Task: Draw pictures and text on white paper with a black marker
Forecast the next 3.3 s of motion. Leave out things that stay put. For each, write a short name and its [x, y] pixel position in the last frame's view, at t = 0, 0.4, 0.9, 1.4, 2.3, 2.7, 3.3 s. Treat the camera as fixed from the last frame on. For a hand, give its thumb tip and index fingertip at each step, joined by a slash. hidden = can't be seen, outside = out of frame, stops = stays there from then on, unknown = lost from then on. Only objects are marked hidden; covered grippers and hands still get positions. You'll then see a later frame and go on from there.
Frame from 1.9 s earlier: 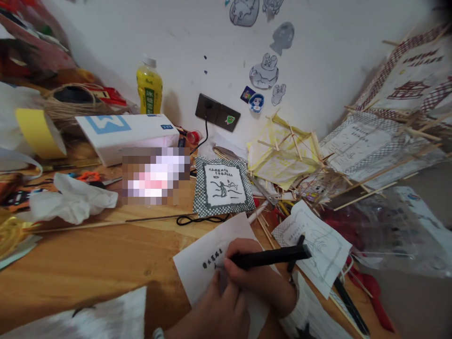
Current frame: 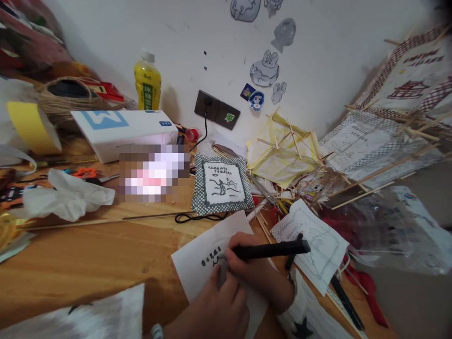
black marker: [268, 250] [268, 249] [269, 248] [271, 245] stops
right hand: [227, 251]/[229, 261] [227, 252]/[230, 261] [227, 252]/[231, 261] [232, 247]/[235, 255] stops

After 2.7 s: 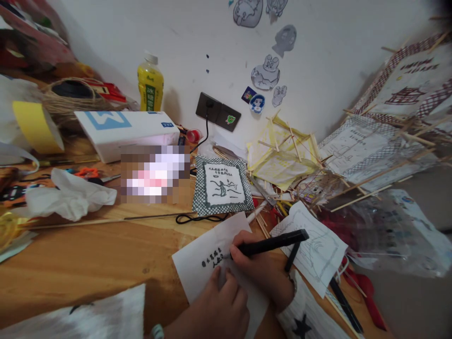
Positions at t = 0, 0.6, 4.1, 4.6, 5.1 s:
black marker: [270, 244] [269, 243] hidden hidden [297, 242]

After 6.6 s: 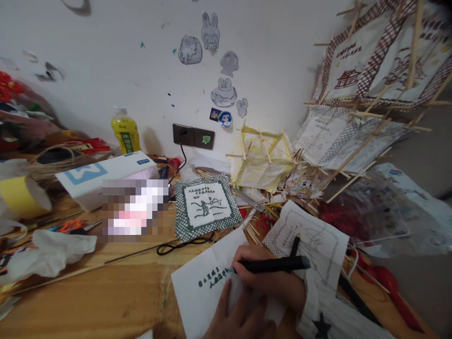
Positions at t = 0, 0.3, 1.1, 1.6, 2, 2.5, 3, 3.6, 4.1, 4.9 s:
black marker: [270, 266] [272, 266] [271, 265] [271, 266] [278, 262] [269, 276] [273, 265] [258, 263] [272, 250] [259, 259]
white paper sheet with dark green writing: [220, 285] [220, 285] [220, 285] [220, 285] [220, 285] [222, 277] [220, 275] [219, 273] [229, 259] [217, 256]
left hand: [269, 329]/[273, 320] [267, 329]/[273, 319] [267, 329]/[272, 321] [270, 330]/[273, 320] [263, 325]/[270, 314] [263, 320]/[261, 309] [262, 321]/[269, 308] [266, 337]/[273, 319] [258, 328]/[265, 312] [258, 327]/[263, 314]
right hand: [235, 266]/[236, 272] [236, 264]/[236, 271] [237, 265]/[237, 273] [237, 267]/[238, 274] [245, 248]/[241, 252] [241, 247]/[238, 239] [243, 256]/[234, 249] [233, 267]/[228, 260] [245, 248]/[241, 244] [234, 267]/[229, 262]

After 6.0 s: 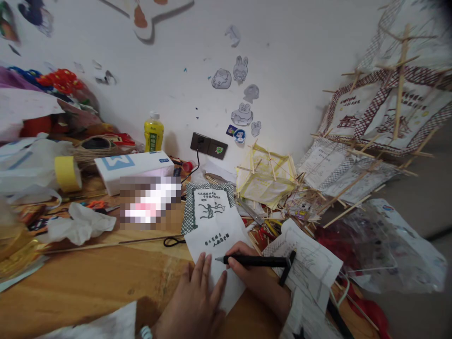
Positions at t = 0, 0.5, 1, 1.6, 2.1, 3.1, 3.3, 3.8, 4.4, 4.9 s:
left hand: [213, 310]/[224, 272] [219, 311]/[229, 275] [216, 307]/[229, 275] [217, 321]/[230, 278] [216, 315]/[229, 272] [225, 313]/[231, 274] [231, 310]/[231, 276] [232, 311]/[231, 277] [225, 313]/[231, 277] [223, 312]/[230, 277]
right hand: [230, 259]/[228, 260] [229, 261]/[228, 261] [233, 262]/[233, 267] [234, 266]/[238, 274] [232, 260]/[231, 263] [233, 262]/[231, 266] [233, 259]/[231, 263] [231, 259]/[229, 261] [231, 259]/[229, 260] [236, 261]/[235, 266]

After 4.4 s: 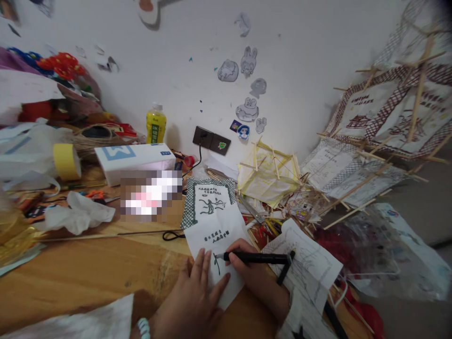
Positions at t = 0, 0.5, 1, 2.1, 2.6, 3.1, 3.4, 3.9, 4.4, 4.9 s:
black marker: [254, 258] [259, 257] [256, 258] [259, 255] [259, 255] [258, 255] [258, 253] [269, 256] [257, 255] [256, 255]
white paper sheet with dark green writing: [221, 253] [221, 253] [221, 253] [221, 253] [221, 253] [221, 253] [221, 253] [221, 262] [222, 265] [222, 266]
left hand: [221, 310]/[228, 274] [219, 309]/[228, 274] [215, 307]/[230, 272] [227, 310]/[229, 274] [227, 309]/[229, 274] [226, 311]/[232, 277] [228, 311]/[232, 277] [222, 309]/[236, 282] [221, 303]/[230, 278] [224, 302]/[219, 279]
right hand: [230, 256]/[228, 258] [235, 259]/[233, 264] [233, 260]/[232, 266] [236, 259]/[236, 266] [236, 260]/[236, 267] [235, 260]/[235, 267] [236, 260]/[236, 267] [245, 246]/[239, 247] [233, 251]/[229, 255] [232, 251]/[229, 258]

